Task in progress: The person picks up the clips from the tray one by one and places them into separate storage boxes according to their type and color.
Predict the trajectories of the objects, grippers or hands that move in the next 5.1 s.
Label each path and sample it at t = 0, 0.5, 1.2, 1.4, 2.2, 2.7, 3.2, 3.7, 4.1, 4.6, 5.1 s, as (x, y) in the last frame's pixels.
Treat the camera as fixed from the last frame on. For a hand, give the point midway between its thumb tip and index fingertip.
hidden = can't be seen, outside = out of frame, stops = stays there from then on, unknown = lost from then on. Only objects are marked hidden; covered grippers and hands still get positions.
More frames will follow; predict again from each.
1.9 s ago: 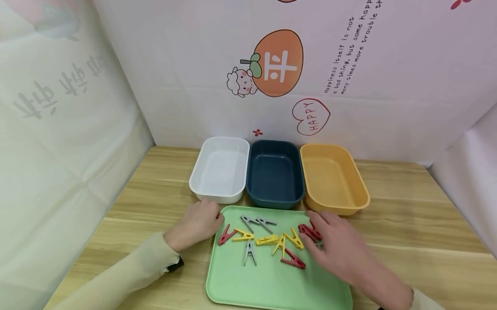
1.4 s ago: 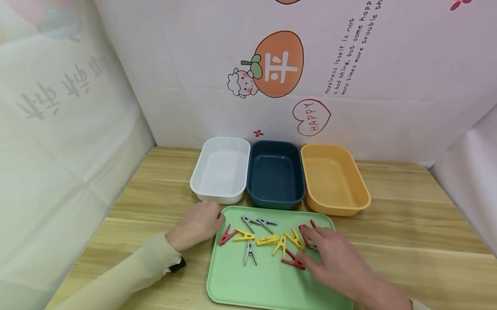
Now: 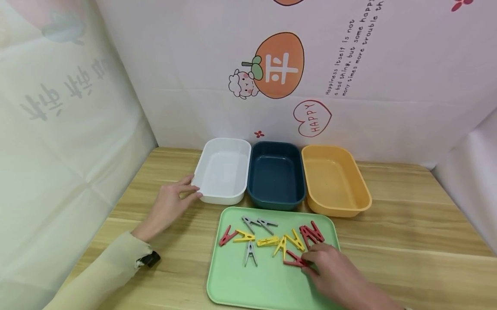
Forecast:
red clothespin: (297, 261) (301, 261) (303, 261) (303, 261) (297, 248) (296, 230) (286, 206) (271, 188) (261, 179) (248, 171) (235, 165)
right hand: (305, 268) (309, 267) (310, 265) (310, 265) (305, 252) (304, 235) (296, 211) (282, 193) (272, 183) (258, 173) (245, 167)

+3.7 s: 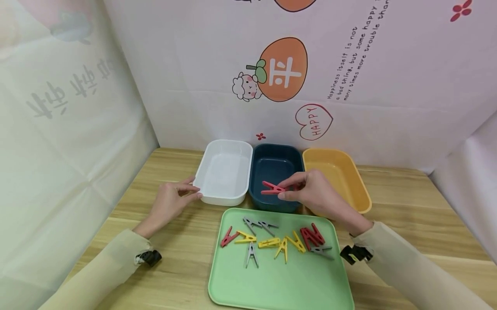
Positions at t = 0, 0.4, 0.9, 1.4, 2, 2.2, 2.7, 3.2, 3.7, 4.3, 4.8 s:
red clothespin: (273, 189) (264, 181) (251, 172) (238, 166) (231, 166) (228, 167) (225, 167) (224, 166) (224, 178) stops
right hand: (284, 194) (274, 184) (261, 175) (248, 169) (240, 168) (237, 168) (232, 168) (232, 168) (230, 166) (234, 176) (257, 201)

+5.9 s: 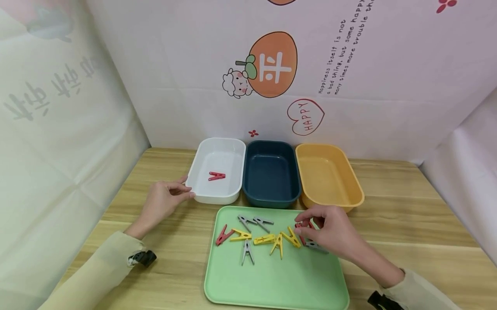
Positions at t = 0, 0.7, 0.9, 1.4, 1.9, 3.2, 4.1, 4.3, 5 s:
gray clothespin: (315, 246) (315, 246) (315, 246) (316, 246) (315, 247) (313, 251) (316, 252) (318, 250) (314, 229)
right hand: (300, 229) (314, 241) (320, 244) (326, 251) (325, 253) (321, 255) (328, 255) (330, 252) (326, 230)

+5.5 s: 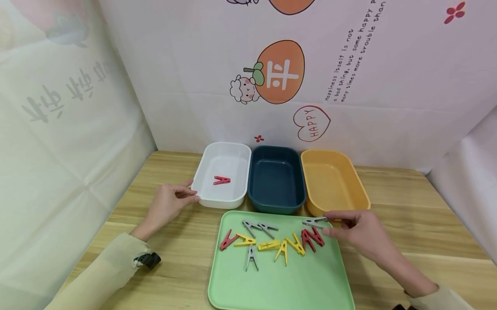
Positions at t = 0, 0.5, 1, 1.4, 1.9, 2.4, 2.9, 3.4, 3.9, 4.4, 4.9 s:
gray clothespin: (314, 223) (309, 200) (304, 180) (293, 172) (287, 166) (281, 167) (275, 171) (272, 176) (272, 176) (274, 185) (274, 185)
right hand: (327, 222) (322, 201) (316, 181) (305, 172) (298, 166) (292, 167) (286, 171) (282, 175) (281, 175) (284, 177) (297, 200)

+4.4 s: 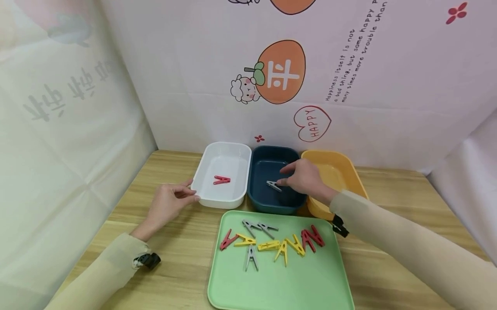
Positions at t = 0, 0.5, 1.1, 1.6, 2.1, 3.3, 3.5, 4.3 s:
yellow clothespin: (296, 245) (296, 245) (296, 245) (296, 245) (296, 245) (296, 245) (296, 243) (309, 256)
right hand: (285, 178) (297, 200) (308, 227) (316, 240) (315, 241) (301, 252) (302, 251) (317, 263)

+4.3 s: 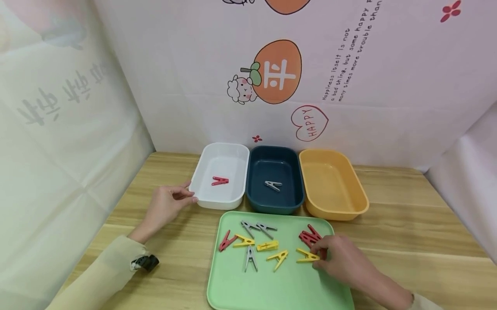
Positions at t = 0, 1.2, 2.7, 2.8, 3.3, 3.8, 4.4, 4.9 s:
yellow clothespin: (308, 256) (311, 259) (314, 252) (315, 249) (314, 229) (321, 205) (331, 179) (336, 171)
right hand: (316, 262) (316, 262) (322, 256) (323, 253) (323, 233) (332, 210) (341, 183) (345, 175)

